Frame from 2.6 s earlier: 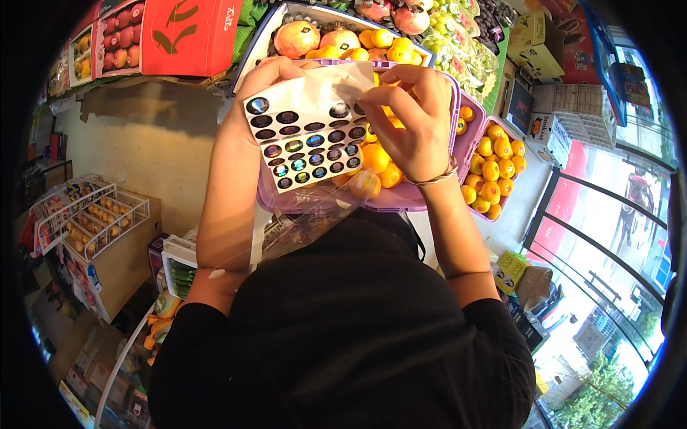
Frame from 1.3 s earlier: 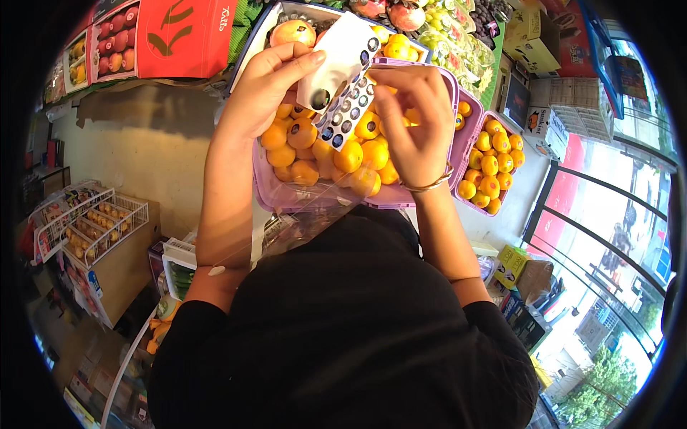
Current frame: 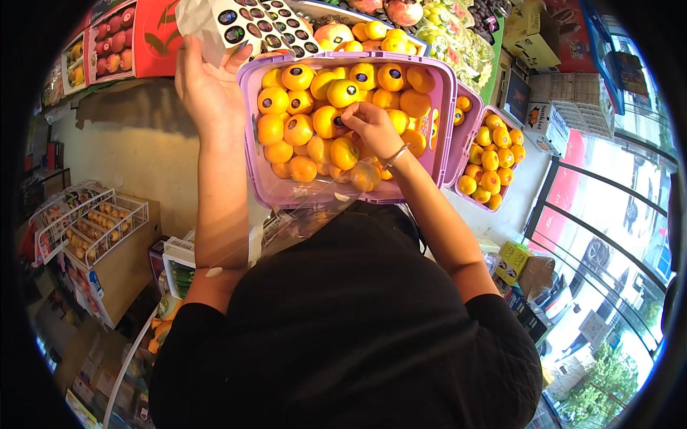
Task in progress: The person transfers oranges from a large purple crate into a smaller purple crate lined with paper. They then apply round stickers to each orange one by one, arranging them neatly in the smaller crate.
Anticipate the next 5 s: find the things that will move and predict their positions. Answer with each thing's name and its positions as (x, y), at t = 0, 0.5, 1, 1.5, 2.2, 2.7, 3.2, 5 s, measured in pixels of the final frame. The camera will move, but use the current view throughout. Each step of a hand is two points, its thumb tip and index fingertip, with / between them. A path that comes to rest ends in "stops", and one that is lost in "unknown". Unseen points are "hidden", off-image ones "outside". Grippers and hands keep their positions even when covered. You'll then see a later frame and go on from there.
white sheet of oval stickers: (249, 24) (264, 23) (273, 22) (272, 25) (321, 51) (324, 104) (271, 38) (334, 60)
left hand: (188, 38)/(205, 28) (203, 34)/(218, 22) (210, 30)/(227, 18) (212, 30)/(229, 22) (273, 33)/(292, 33) (286, 39)/(303, 39) (209, 31)/(227, 24) (288, 40)/(309, 38)
right hand: (342, 115)/(343, 119) (343, 122)/(347, 121) (344, 127)/(352, 122) (337, 127)/(347, 113) (373, 65)/(373, 66) (331, 74)/(332, 57) (367, 115)/(372, 88) (391, 77)/(394, 60)

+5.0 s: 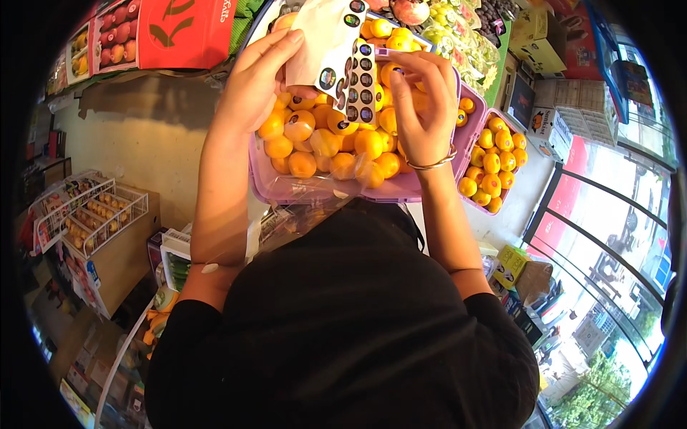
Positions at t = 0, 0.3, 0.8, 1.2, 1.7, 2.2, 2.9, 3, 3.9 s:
white sheet of oval stickers: (336, 56) (341, 51) (345, 50) (305, 22) (308, 31) (340, 92) (333, 57) (300, 44) (300, 49)
dark oval sticker: hidden (346, 82) (353, 82) (393, 94) hidden hidden (364, 144) stops
left hand: (290, 35)/(312, 33) (312, 42)/(328, 49) (315, 46)/(330, 49) (254, 26)/(268, 27) (260, 30)/(276, 25) (289, 42)/(314, 38) (258, 31)/(287, 20) (229, 31)/(260, 11) (220, 43)/(244, 25)
right hand: (393, 75)/(397, 58) (354, 85)/(352, 72) (361, 83)/(365, 75) (390, 101)/(393, 99) (366, 143)/(373, 140) (394, 89)/(397, 67) (385, 79)/(395, 76) (379, 93)/(383, 93) (333, 137)/(341, 130)

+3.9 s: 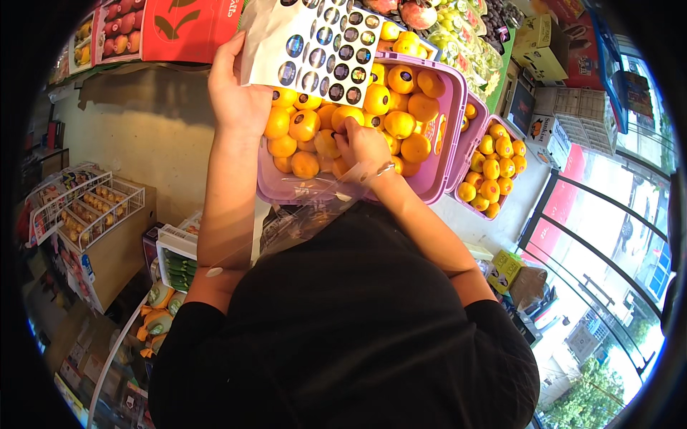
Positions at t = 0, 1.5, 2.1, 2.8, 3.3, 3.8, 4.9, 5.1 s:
white sheet of oval stickers: (311, 48) (339, 88) (325, 52) (336, 54) (342, 58) (347, 59) (398, 108) (393, 112)
left hand: (231, 37)/(256, 20) (277, 37)/(314, 30) (249, 28)/(278, 16) (262, 30)/(290, 20) (268, 28)/(297, 19) (275, 29)/(307, 19) (315, 198)/(334, 140) (300, 178)/(319, 110)
right hand: (336, 138)/(345, 131) (395, 55)/(398, 41) (400, 139)/(411, 103) (405, 120)/(411, 121) (405, 115)/(405, 121) (403, 116)/(411, 111) (437, 95)/(436, 92) (431, 97)/(431, 96)

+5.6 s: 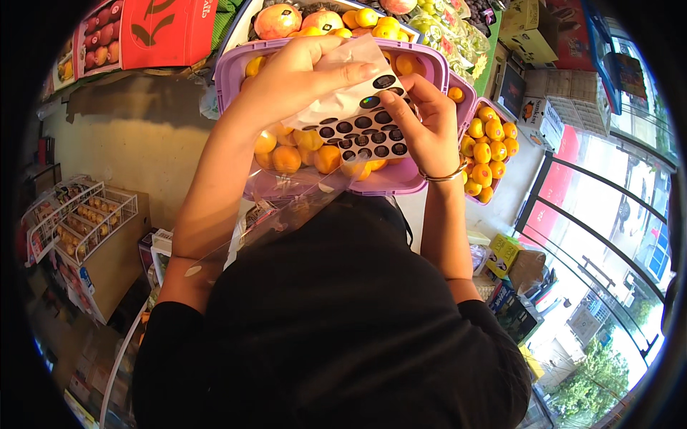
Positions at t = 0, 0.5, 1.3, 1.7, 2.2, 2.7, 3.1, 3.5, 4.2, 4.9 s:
white sheet of oval stickers: (356, 102) (359, 96) (303, 37) (303, 41) (309, 39) (352, 65) (363, 91) (366, 59) (362, 64) (372, 72)
dark oval sticker: hidden (384, 69) (401, 127) (402, 132) (403, 137) stops
left hand: (365, 62)/(371, 55) (359, 61)/(368, 61) (254, 6)/outside (252, 9)/outside (258, 10)/(280, 2) (325, 26)/(334, 32) (340, 36)/(354, 42) (344, 51)/(351, 48) (350, 71)/(359, 58) (364, 75)/(369, 46)
right hand: (383, 95)/(386, 93) (386, 75)/(389, 54) (409, 125)/(410, 120) (410, 133)/(408, 131) (408, 117)/(403, 109) (445, 68)/(443, 54) (384, 90)/(387, 59) (381, 81)/(386, 61) (383, 83)/(386, 67) (377, 84)/(387, 71)

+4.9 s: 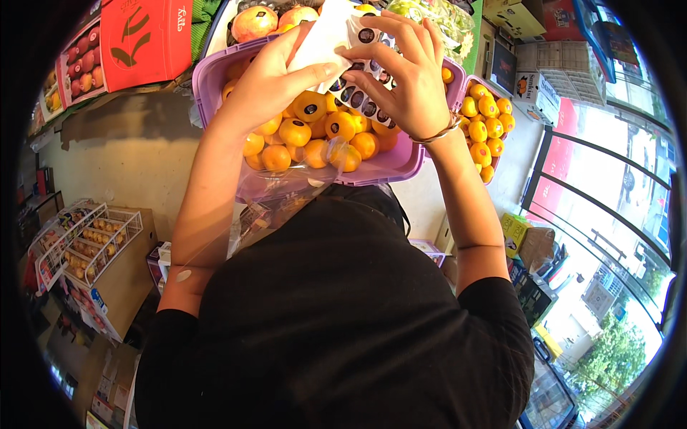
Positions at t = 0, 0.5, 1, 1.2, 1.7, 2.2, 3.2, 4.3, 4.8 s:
white sheet of oval stickers: (343, 59) (351, 53) (300, 30) (311, 35) (324, 41) (344, 58) (338, 52) (289, 22) (283, 24)
left hand: (335, 63)/(338, 34) (321, 48)/(329, 40) (250, 22)/(258, 18) (260, 23)/(269, 18) (282, 32)/(291, 26) (321, 42)/(329, 36) (312, 40)/(318, 32) (238, 19)/(246, 20) (232, 19)/(242, 20)
right hand: (350, 71)/(358, 56) (351, 70)/(355, 64) (368, 155)/(365, 152) (369, 151)/(368, 147) (385, 109)/(386, 101) (342, 79)/(336, 62) (360, 83)/(363, 60) (350, 159)/(358, 109) (361, 157)/(368, 153)

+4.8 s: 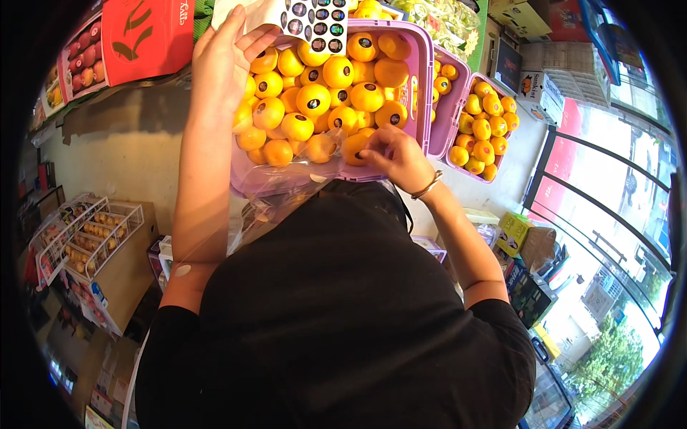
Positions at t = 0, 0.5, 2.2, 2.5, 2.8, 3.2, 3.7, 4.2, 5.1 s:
white sheet of oval stickers: (288, 17) (315, 29) (301, 26) (308, 26) (313, 31) (320, 31) (323, 34) (339, 67) (255, 15)
left hand: (236, 13)/(245, 13) (267, 20)/(272, 19) (227, 28)/(255, 15) (240, 22)/(268, 13) (245, 23)/(267, 18) (257, 26)/(277, 17) (253, 34)/(284, 26) (276, 51)/(314, 42) (198, 18)/outside
right hand: (365, 153)/(371, 149) (372, 136)/(380, 123) (332, 135)/(322, 129) (340, 141)/(326, 135) (334, 143)/(317, 136) (332, 137)/(312, 130) (351, 119)/(346, 115) (367, 58)/(360, 30) (414, 48)/(414, 42)

